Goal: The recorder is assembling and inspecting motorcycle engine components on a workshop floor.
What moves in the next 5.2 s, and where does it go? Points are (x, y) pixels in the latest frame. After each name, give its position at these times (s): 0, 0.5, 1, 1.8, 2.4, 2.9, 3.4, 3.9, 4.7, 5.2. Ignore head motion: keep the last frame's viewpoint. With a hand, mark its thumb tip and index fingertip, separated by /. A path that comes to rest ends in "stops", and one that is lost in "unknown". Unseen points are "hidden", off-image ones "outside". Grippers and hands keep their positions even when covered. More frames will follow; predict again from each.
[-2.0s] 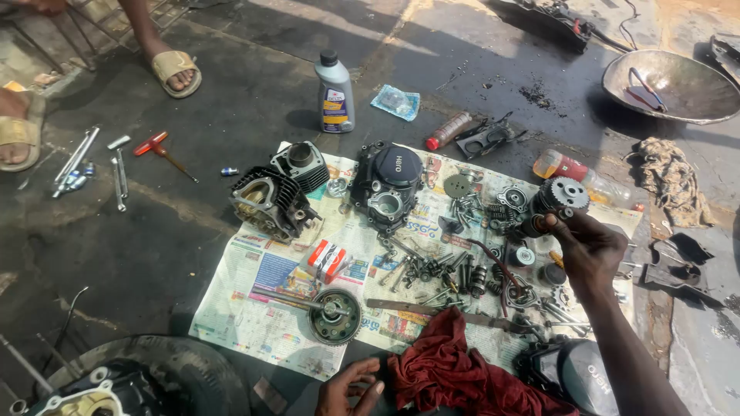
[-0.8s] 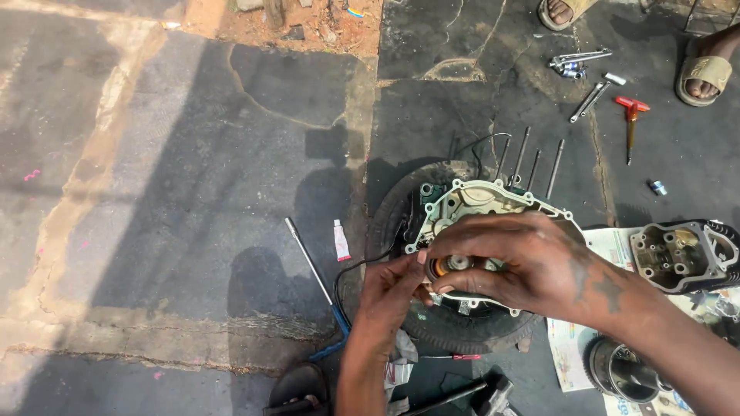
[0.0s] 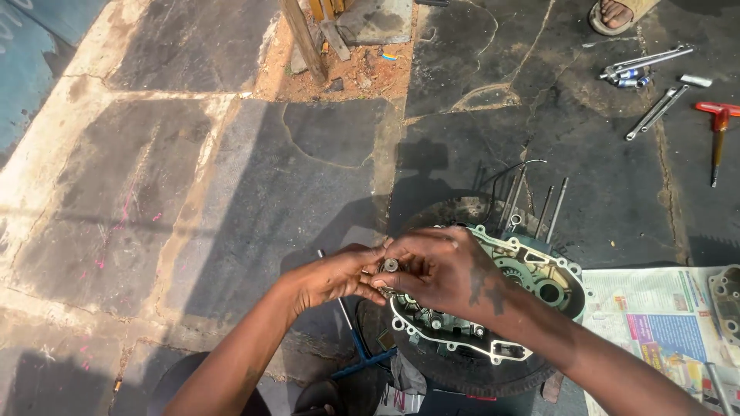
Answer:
kick-start shaft with spring and orange collar: (390, 267) (382, 279) (384, 263) (381, 259) (393, 258) (390, 259) (385, 260) (376, 263) (386, 272) (370, 264)
open engine crankcase: (486, 289) (486, 289) (486, 289) (455, 259) (459, 254) (455, 253) (469, 267) stops
thin metal washer: hidden hidden hidden hidden hidden hidden hidden hidden (410, 250) (434, 245)
left hand: (383, 234)/(402, 262) (407, 265)/(419, 276) (419, 228)/(393, 280) (392, 233)/(392, 229) (380, 240)/(391, 219) (380, 231)/(396, 220) (387, 234)/(400, 236) (371, 273)/(376, 248) (382, 272)/(373, 255) (351, 247)/(348, 230)
right hand: (381, 287)/(382, 263) (373, 279)/(357, 252) (383, 266)/(379, 230) (396, 273)/(390, 256) (408, 273)/(402, 255) (406, 271)/(402, 257) (379, 274)/(375, 259) (371, 278)/(367, 260) (409, 250)/(397, 243) (439, 240)/(431, 231)

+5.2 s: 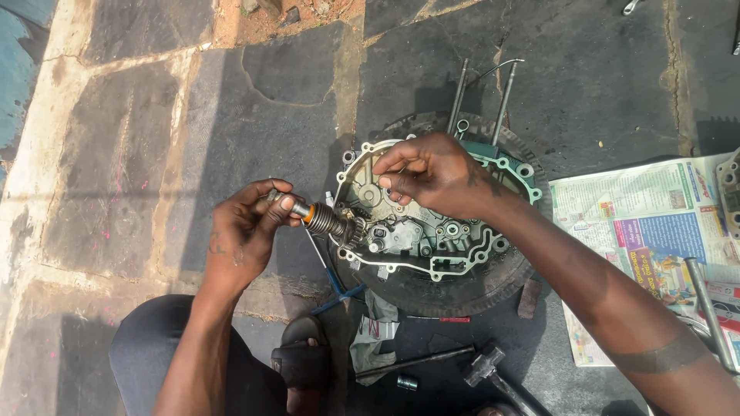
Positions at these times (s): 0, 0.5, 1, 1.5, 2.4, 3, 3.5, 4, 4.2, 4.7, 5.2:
kick-start shaft with spring and orange collar: (318, 217) (340, 220) (346, 224) (345, 228) (347, 231) (336, 239) (344, 227) (344, 231) (339, 231) (332, 233) (338, 228)
thin metal washer: (379, 188) (370, 194) (369, 195) (364, 198) hidden hidden hidden hidden hidden hidden hidden
left hand: (292, 204)/(292, 187) (329, 215)/(325, 201) (339, 228)/(335, 211) (342, 239)/(337, 222) (347, 247)/(344, 229) (338, 243)/(344, 226) (331, 237)/(346, 209) (325, 223)/(342, 203) (335, 224)/(353, 209) (336, 224)/(347, 206) (359, 219)/(369, 202)
right hand: (382, 183)/(375, 175) (375, 191)/(370, 185) (372, 194)/(368, 185) (364, 196)/(356, 187) (356, 223)/(347, 216) (363, 242)/(325, 229) (369, 244)/(335, 234) (362, 250)/(332, 228) (363, 248)/(341, 229) (347, 248)/(332, 228) (359, 251)/(336, 224)

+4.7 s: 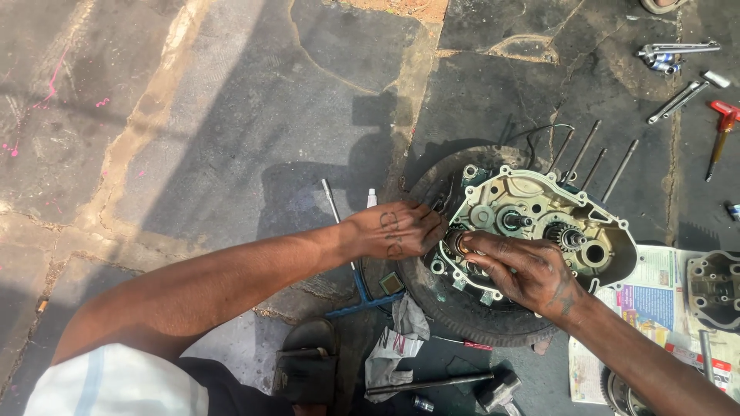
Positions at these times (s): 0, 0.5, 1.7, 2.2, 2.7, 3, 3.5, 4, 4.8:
left hand: (421, 233)/(441, 218) (425, 233)/(439, 219) (427, 237)/(436, 222) (430, 248)/(433, 217) (444, 223)/(477, 213) (449, 266)/(453, 244) (549, 249)/(479, 233) (542, 255)/(506, 246) (557, 248)/(529, 242)
right hand: (472, 263)/(469, 239) (473, 268)/(470, 237) (479, 269)/(462, 250) (467, 265)/(469, 238) (464, 279)/(472, 258) (468, 267)/(476, 246) (417, 338)/(425, 338) (449, 345)/(458, 341) (421, 262)/(409, 262)

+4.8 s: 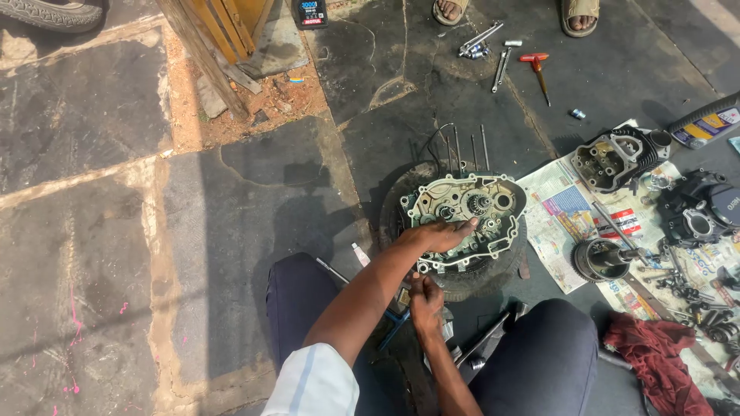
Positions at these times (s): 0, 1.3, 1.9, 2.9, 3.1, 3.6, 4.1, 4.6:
left hand: (477, 220)/(466, 222) (476, 233)/(464, 221) (474, 235)/(466, 221) (478, 237)/(472, 222) (476, 239)/(473, 223) (485, 254)/(477, 232) (491, 244)/(484, 224) (431, 278)/(453, 273)
right hand: (415, 275)/(408, 280) (416, 264)/(408, 277) (414, 260)/(413, 265) (398, 267)/(409, 260) (407, 272)/(410, 274) (403, 263)/(413, 260) (400, 267)/(406, 249) (414, 257)/(425, 258)

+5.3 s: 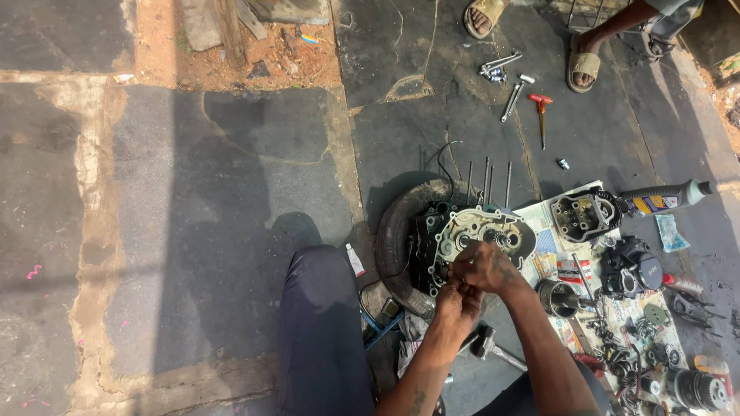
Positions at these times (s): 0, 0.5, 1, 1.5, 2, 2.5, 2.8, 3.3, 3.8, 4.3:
kick-start shaft with spring and orange collar: hidden (467, 272) (467, 271) (456, 272) (444, 264) stops
open engine crankcase: (481, 245) (483, 242) (484, 241) (481, 237) (481, 237) (484, 234) (482, 233) (479, 237) (475, 233) (468, 225)
left hand: (457, 272)/(465, 274) (454, 267)/(466, 269) (453, 265)/(469, 268) (449, 268)/(473, 280) (458, 275)/(436, 255) (460, 272)/(426, 238) (460, 275)/(429, 234) (453, 283)/(433, 241) (416, 280)/(431, 226) (492, 310)/(481, 252)
right hand: (457, 264)/(459, 269) (454, 251)/(460, 251) (467, 252)/(463, 249) (478, 266)/(464, 246) (455, 280)/(445, 231) (443, 272)/(454, 242) (441, 269)/(451, 247) (436, 289)/(447, 245) (440, 298)/(449, 242) (435, 266)/(437, 253)

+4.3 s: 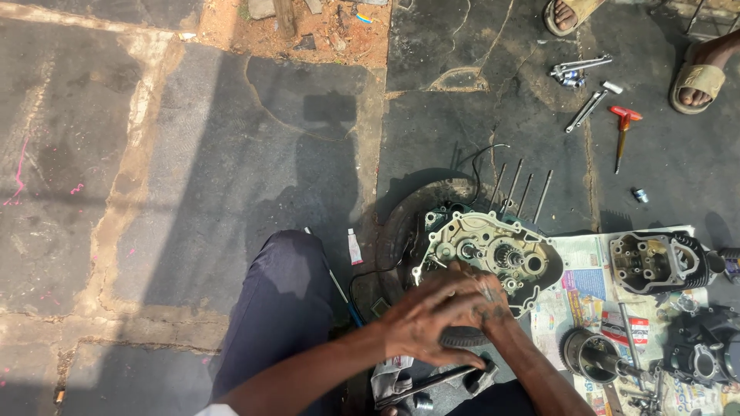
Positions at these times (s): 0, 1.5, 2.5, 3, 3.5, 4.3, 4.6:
open engine crankcase: (490, 258) (495, 284) (502, 279) (504, 276) (499, 281) (492, 269) (490, 269)
left hand: (473, 358)/(479, 288) (452, 240)/(473, 233) (459, 348)/(479, 304) (471, 334)/(409, 266) (477, 321)/(435, 270) (468, 314)/(427, 263) (468, 314)/(423, 260)
right hand: (437, 292)/(448, 279) (416, 346)/(412, 331) (450, 336)/(472, 283) (446, 332)/(466, 279) (451, 329)/(454, 270) (453, 325)/(454, 276) (452, 325)/(452, 278)

